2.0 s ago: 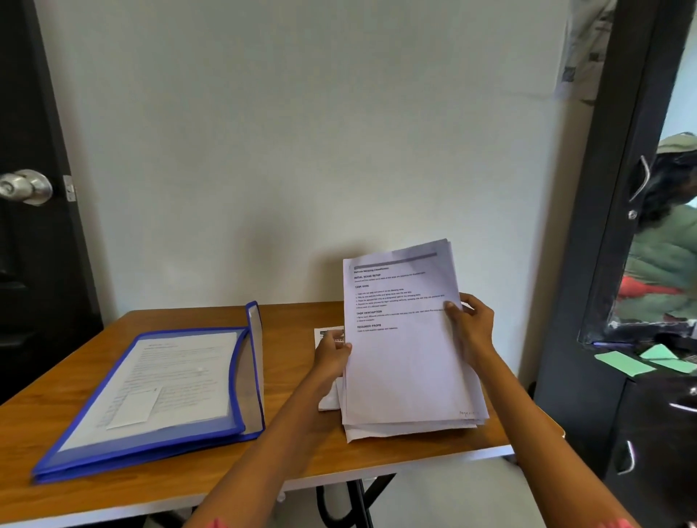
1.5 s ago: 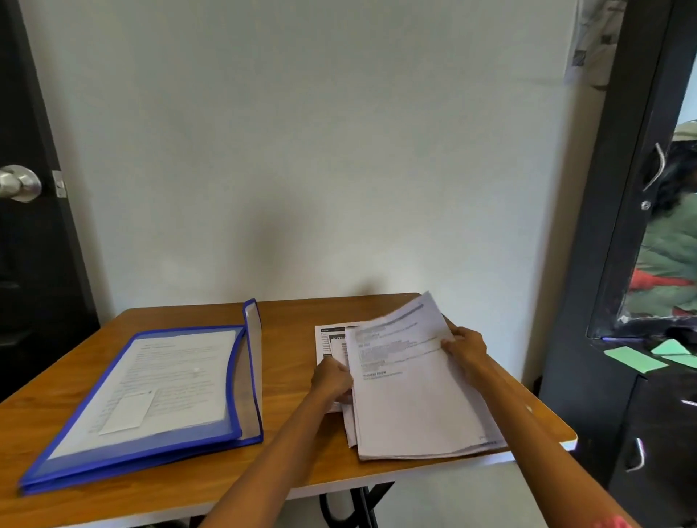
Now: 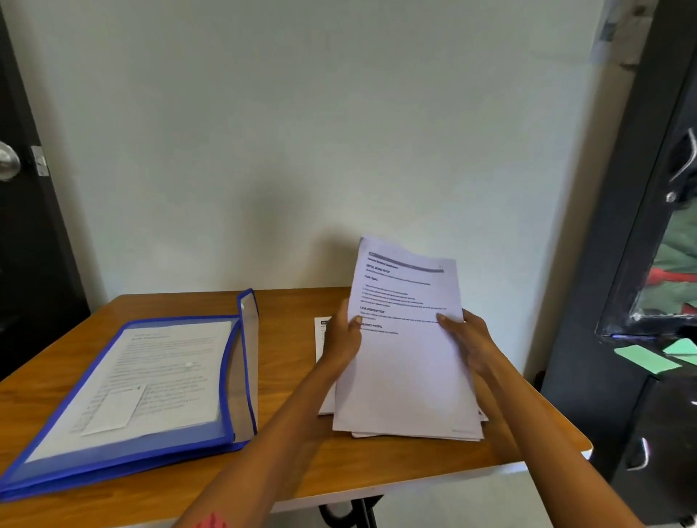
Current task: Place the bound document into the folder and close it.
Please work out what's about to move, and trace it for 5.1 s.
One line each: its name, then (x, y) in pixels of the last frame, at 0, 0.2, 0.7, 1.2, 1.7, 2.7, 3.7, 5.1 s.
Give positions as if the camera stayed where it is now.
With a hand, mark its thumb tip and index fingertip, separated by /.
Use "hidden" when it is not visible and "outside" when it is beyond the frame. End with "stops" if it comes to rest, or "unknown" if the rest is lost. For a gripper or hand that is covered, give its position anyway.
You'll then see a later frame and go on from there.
white printed paper stack: (406, 343) (402, 293) (398, 312) (399, 314) (414, 289) (381, 333) (353, 291) (346, 296)
white and silver stapler: hidden hidden hidden hidden hidden hidden (433, 322) (359, 362)
left hand: (357, 313)/(357, 295) (346, 274)/(346, 259) (338, 264)/(337, 255) (340, 225)/(348, 234) (341, 227)/(331, 219) (344, 372)/(343, 368) (329, 335)/(328, 335) (335, 337)/(334, 333)
right hand: (437, 316)/(434, 309) (443, 275)/(445, 265) (441, 284)/(445, 273) (438, 300)/(443, 289) (454, 255)/(460, 259) (436, 332)/(444, 325) (428, 322)/(425, 321) (356, 351)/(349, 350)

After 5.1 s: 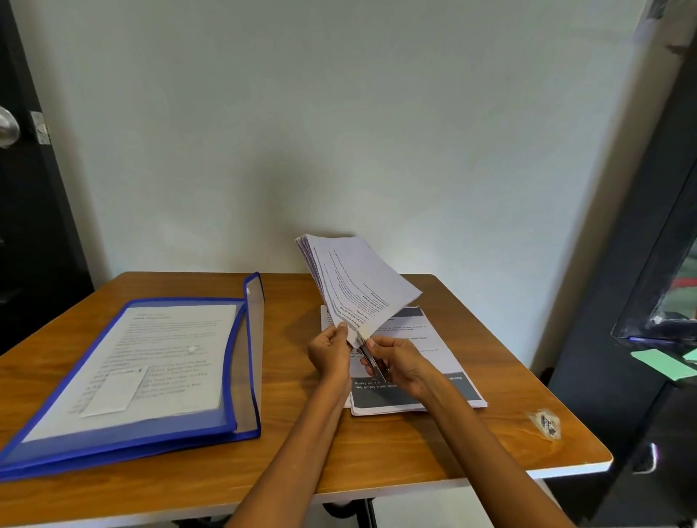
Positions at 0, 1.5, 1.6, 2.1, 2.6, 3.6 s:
white printed paper stack: (356, 285) (358, 315) (362, 311) (374, 226) (407, 300) (387, 361)
white and silver stapler: (369, 358) (469, 354) (466, 354) (510, 379) stops
left hand: (343, 328)/(342, 324) (353, 345)/(343, 339) (345, 331)/(337, 328) (374, 116)/(380, 120) (350, 167)/(361, 189) (319, 320)/(319, 310)
right hand: (364, 344)/(357, 342) (462, 353)/(472, 359) (457, 351)/(468, 356) (448, 237)/(474, 212) (465, 247)/(456, 248) (435, 361)/(447, 351)

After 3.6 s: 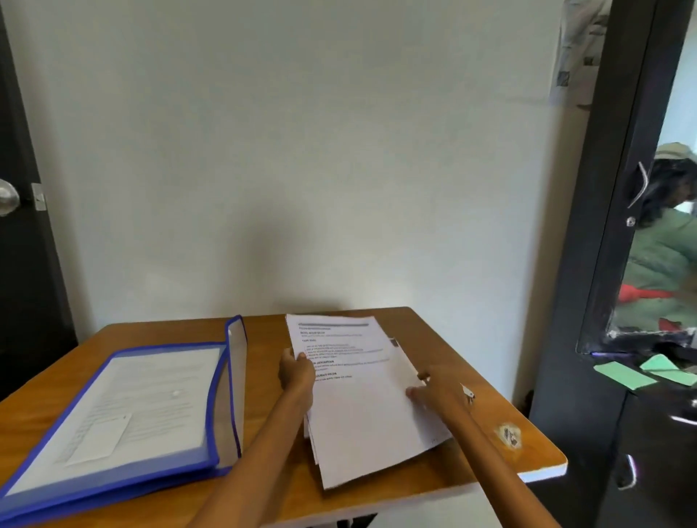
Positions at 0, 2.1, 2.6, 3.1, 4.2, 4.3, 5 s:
white printed paper stack: (363, 390) (323, 413) (323, 403) (352, 411) (355, 348) (360, 333) (357, 404)
right hand: (406, 385)/(418, 376) (432, 386)/(414, 373) (435, 389)/(418, 376) (432, 395)/(419, 386) (396, 348)/(405, 338) (403, 335)/(412, 323) (390, 407)/(401, 391)

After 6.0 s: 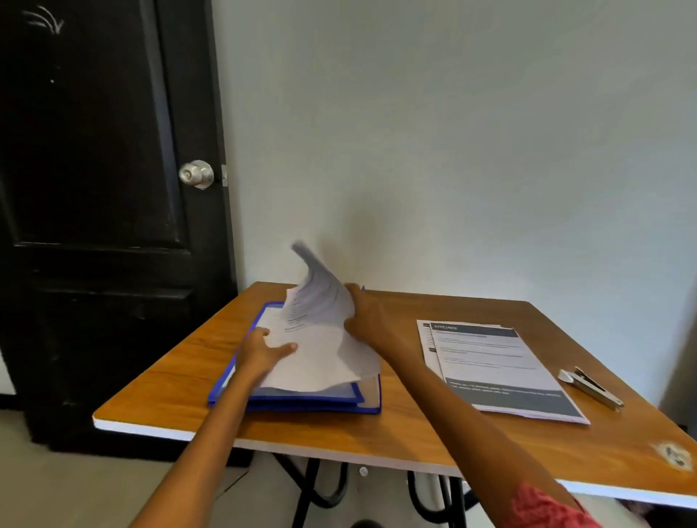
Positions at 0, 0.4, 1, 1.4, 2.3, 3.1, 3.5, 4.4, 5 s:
white printed paper stack: (314, 335) (400, 334) (437, 336) (440, 348) (406, 341) (389, 354) (382, 342) (336, 340) (310, 343)
clear folder with blue trim: (285, 376) (285, 376) (285, 376) (320, 351) (303, 346) (293, 344) (290, 344) (299, 347) (296, 348)
left hand: (296, 343)/(268, 331) (328, 361)/(317, 348) (380, 352)/(349, 336) (370, 348)/(358, 340) (340, 319)/(332, 326) (336, 318)/(329, 327) (337, 318)/(331, 326) (352, 328)/(343, 324) (336, 323)/(331, 337)
right hand: (344, 311)/(344, 288) (429, 337)/(429, 312) (470, 340)/(483, 317) (472, 354)/(483, 329) (438, 349)/(453, 325) (407, 368)/(424, 344) (400, 353)/(416, 331) (348, 344)/(361, 332) (335, 333)/(334, 331)

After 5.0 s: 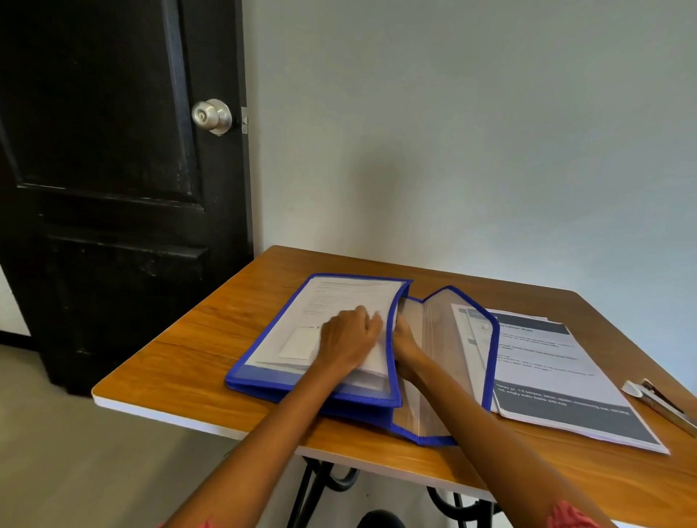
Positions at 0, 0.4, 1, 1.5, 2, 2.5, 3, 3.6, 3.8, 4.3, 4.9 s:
KITCHEN document with dark bands: (550, 370) (550, 370) (550, 370) (550, 370) (550, 370) (550, 370) (547, 373) (556, 331) (577, 304) (584, 322) (600, 340)
clear folder with blue trim: (329, 337) (334, 339) (338, 341) (343, 347) stops
left hand: (373, 308)/(365, 322) (268, 321)/(266, 310) (268, 323)/(266, 311) (296, 323)/(295, 307) (335, 331)/(327, 311) (440, 256)/(449, 255) (509, 345)/(497, 330) (504, 321)/(502, 311) (510, 296)/(508, 283) (524, 280)/(523, 270) (541, 279)/(543, 272)
right hand: (369, 317)/(367, 313) (364, 321)/(365, 307) (371, 342)/(366, 321) (419, 302)/(417, 291) (367, 338)/(381, 326) (515, 275)/(504, 258) (616, 390)/(623, 388) (624, 373)/(624, 352) (640, 321)/(638, 310) (668, 307)/(663, 299) outside

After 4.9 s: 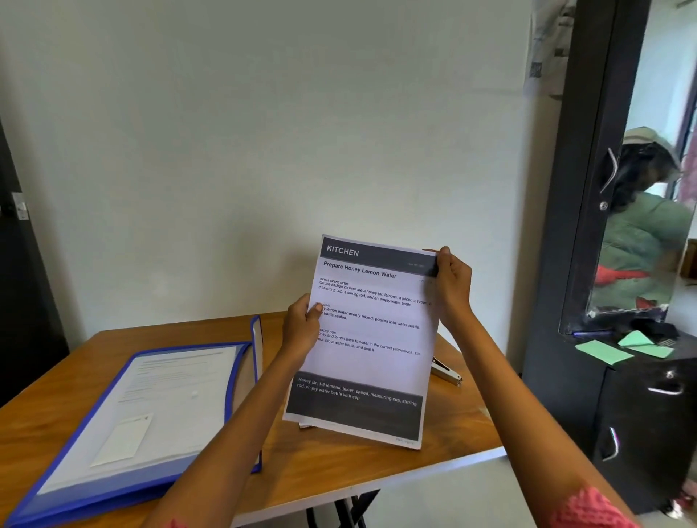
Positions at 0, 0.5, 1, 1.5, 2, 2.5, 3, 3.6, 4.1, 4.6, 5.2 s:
white printed paper stack: (158, 412) (158, 412) (158, 412) (158, 412) (158, 412) (158, 412) (158, 412) (158, 412) (146, 392) (121, 402) (123, 400)
KITCHEN document with dark bands: (367, 337) (363, 342) (365, 325) (370, 345) (373, 319) (337, 259) (145, 329) (314, 335) (317, 341) (268, 348) (262, 376)
clear folder with blue trim: (156, 422) (156, 422) (156, 422) (156, 422) (156, 422) (156, 422) (156, 422) (156, 417) (149, 410) (130, 416) (128, 414)
left hand: (317, 302)/(322, 295) (311, 301)/(314, 294) (304, 292)/(308, 287) (307, 328)/(311, 323) (316, 292)/(319, 291) (270, 303)/(273, 295) (100, 373)/(87, 366) (238, 395)/(217, 377) (207, 355)/(198, 355) (188, 351)/(179, 367) (194, 348)/(186, 364)
right hand: (444, 249)/(422, 263) (443, 246)/(450, 269) (431, 253)/(410, 262) (414, 315)/(406, 317) (417, 286)/(410, 298) (371, 270)/(375, 259) (194, 335)/(192, 326) (322, 359)/(328, 349) (321, 365)/(332, 354) (280, 372)/(290, 358) (272, 399)/(282, 385)

